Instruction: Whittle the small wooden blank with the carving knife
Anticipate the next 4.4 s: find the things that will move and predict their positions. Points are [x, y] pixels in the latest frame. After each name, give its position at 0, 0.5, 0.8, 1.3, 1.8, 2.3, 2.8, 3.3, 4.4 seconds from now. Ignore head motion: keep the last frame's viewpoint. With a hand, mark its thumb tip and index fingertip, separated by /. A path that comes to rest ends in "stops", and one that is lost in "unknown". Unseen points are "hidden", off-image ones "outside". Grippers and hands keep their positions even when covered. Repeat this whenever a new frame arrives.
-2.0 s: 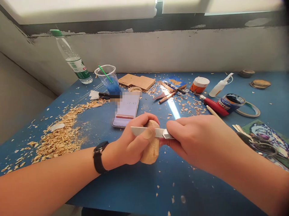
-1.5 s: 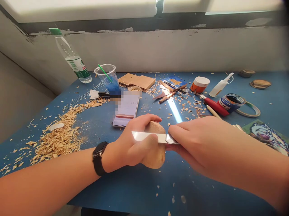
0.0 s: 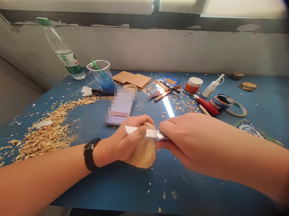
small wooden blank: [144, 148] [147, 151] [147, 150] [145, 151] [144, 146] [143, 149] [142, 152] stops
red-handled carving knife: [159, 135] [162, 136] [164, 136] [161, 143] [160, 135] [159, 140] [161, 131] [159, 143] [159, 141]
left hand: [148, 127]/[154, 134] [156, 137]/[155, 138] [154, 129]/[153, 138] [153, 137]/[152, 138] [151, 124]/[153, 135] [151, 133]/[149, 136] [151, 122]/[149, 139] [157, 139]/[152, 138] [153, 139]/[150, 139]

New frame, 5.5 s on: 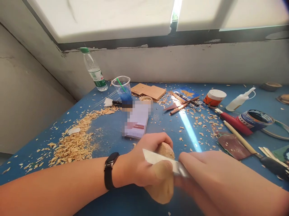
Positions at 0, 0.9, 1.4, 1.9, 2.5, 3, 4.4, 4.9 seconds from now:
small wooden blank: [163, 177] [161, 168] [162, 169] [172, 180] [172, 171] [168, 144] [167, 151] [165, 154]
red-handled carving knife: [180, 169] [181, 162] [182, 163] [192, 157] [191, 154] [192, 140] [179, 158] [180, 158]
right hand: [176, 176]/[180, 181] [168, 206]/[166, 143] [167, 207]/[165, 143] outside/[170, 154] [194, 200]/[166, 145] [181, 147]/[180, 137] [188, 165]/[187, 168] [171, 174]/[185, 168]

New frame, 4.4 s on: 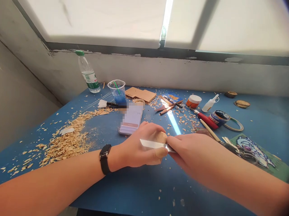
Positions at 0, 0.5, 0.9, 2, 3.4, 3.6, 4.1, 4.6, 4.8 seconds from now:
small wooden blank: [158, 140] [156, 144] [158, 143] [155, 152] [153, 151] [155, 152] [154, 153] [154, 151] [154, 151]
red-handled carving knife: [168, 148] [168, 147] [169, 149] [169, 148] [173, 140] [169, 148] [170, 146] [170, 142] [171, 142]
left hand: [169, 152]/[164, 136] [170, 147]/[163, 142] [173, 155]/[165, 138] [165, 141]/[162, 141] [163, 128]/[158, 138] [166, 138]/[162, 139] [165, 140]/[163, 140] [167, 133]/[162, 139] [168, 133]/[161, 141]
right hand: [174, 152]/[173, 154] [161, 160]/[172, 154] [159, 163]/[174, 155] [163, 159]/[177, 158] [160, 155]/[181, 149] [161, 161]/[176, 156] [162, 161]/[177, 153] [163, 150]/[180, 151] [162, 151]/[180, 150]

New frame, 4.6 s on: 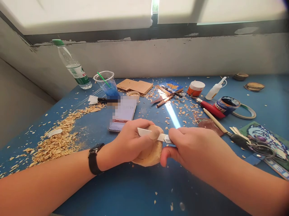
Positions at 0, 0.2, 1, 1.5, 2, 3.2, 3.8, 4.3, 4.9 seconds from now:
small wooden blank: [150, 149] [150, 148] [151, 151] [149, 148] [149, 148] [159, 137] [145, 153] stops
red-handled carving knife: [167, 139] [167, 138] [170, 132] [169, 120] [163, 129] hidden [183, 138] stops
smartphone: [123, 115] [123, 115] [123, 115] [126, 114] [129, 106] [134, 123] [131, 127] stops
left hand: [161, 129]/[158, 135] [162, 129]/[156, 137] [159, 134]/[162, 137] [136, 113]/[121, 96] [136, 118]/[124, 84] [148, 128]/[124, 95] [127, 107]/[125, 106] [126, 109]/[127, 108] [128, 114]/[131, 106]
right hand: [159, 148]/[178, 147] [157, 150]/[179, 147] [156, 143]/[179, 145] [165, 126]/[168, 123] [164, 130]/[166, 127] [156, 141]/[154, 116] [145, 120]/[148, 114] [141, 137]/[138, 122] [137, 147]/[144, 106]

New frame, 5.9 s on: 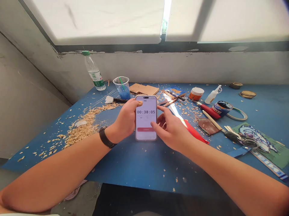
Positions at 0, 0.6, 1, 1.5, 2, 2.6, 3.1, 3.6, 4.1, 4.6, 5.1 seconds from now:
smartphone: [146, 118] [146, 118] [146, 118] [145, 119] [139, 113] [139, 110] [138, 111] [141, 108] [137, 114] [133, 119] [129, 119]
small round wooden dish: hidden hidden hidden hidden hidden [141, 96] [141, 96] [141, 96] [143, 98] [153, 112] [148, 107]
left hand: [143, 102]/[145, 104] [140, 97]/[150, 103] [141, 98]/[149, 102] [143, 99]/[149, 102] [140, 95]/[141, 98] [136, 93]/[138, 96] [138, 98]/[136, 96] [150, 113]/[144, 101] [145, 115]/[134, 92] [142, 120]/[136, 95] [138, 120]/[134, 98]
right hand: [152, 123]/[155, 107] [156, 122]/[153, 111] [158, 125]/[152, 114] [158, 123]/[152, 113] [165, 112]/[159, 105] [163, 114]/[161, 108] [165, 113]/[165, 111] [170, 117]/[175, 116] [170, 116]/[173, 117] [159, 114]/[160, 103] [154, 106]/[146, 98]

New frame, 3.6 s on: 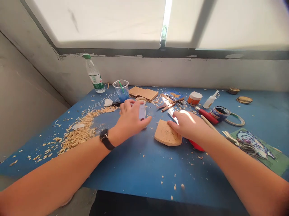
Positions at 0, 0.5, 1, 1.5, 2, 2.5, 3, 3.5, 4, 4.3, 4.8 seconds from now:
small wooden blank: [168, 133] [168, 133] [168, 133] [168, 133] [168, 133] [168, 133] [168, 133] [168, 133] [169, 133] [165, 130] [160, 124]
red-handled carving knife: [183, 129] [183, 129] [183, 129] [183, 129] [183, 129] [183, 129] [183, 129] [183, 127] [185, 126] [178, 123] [170, 118]
smartphone: [140, 112] [136, 118] [133, 123] [128, 123] [127, 124] [127, 123] [131, 116] [135, 115] stops
small round wooden dish: [141, 100] [142, 102] [153, 116] [147, 111] [143, 107] [138, 103] [144, 104] stops
left hand: [150, 117]/[143, 105] [144, 119]/[134, 95] [141, 124]/[136, 99] [137, 124]/[133, 101] [136, 123]/[133, 102] [138, 122]/[133, 100] [142, 115]/[136, 95] [146, 112]/[138, 99] [168, 147]/[170, 120] [165, 147]/[164, 116] [168, 138]/[168, 118]
right hand: [169, 121]/[174, 121] [169, 121]/[172, 121] [158, 119]/[159, 107] [154, 110]/[146, 101] [150, 106]/[138, 103] [136, 106]/[136, 99] [157, 100]/[158, 100] [182, 130]/[189, 127] [183, 133]/[187, 129] [177, 126]/[178, 125] [164, 126]/[171, 125]

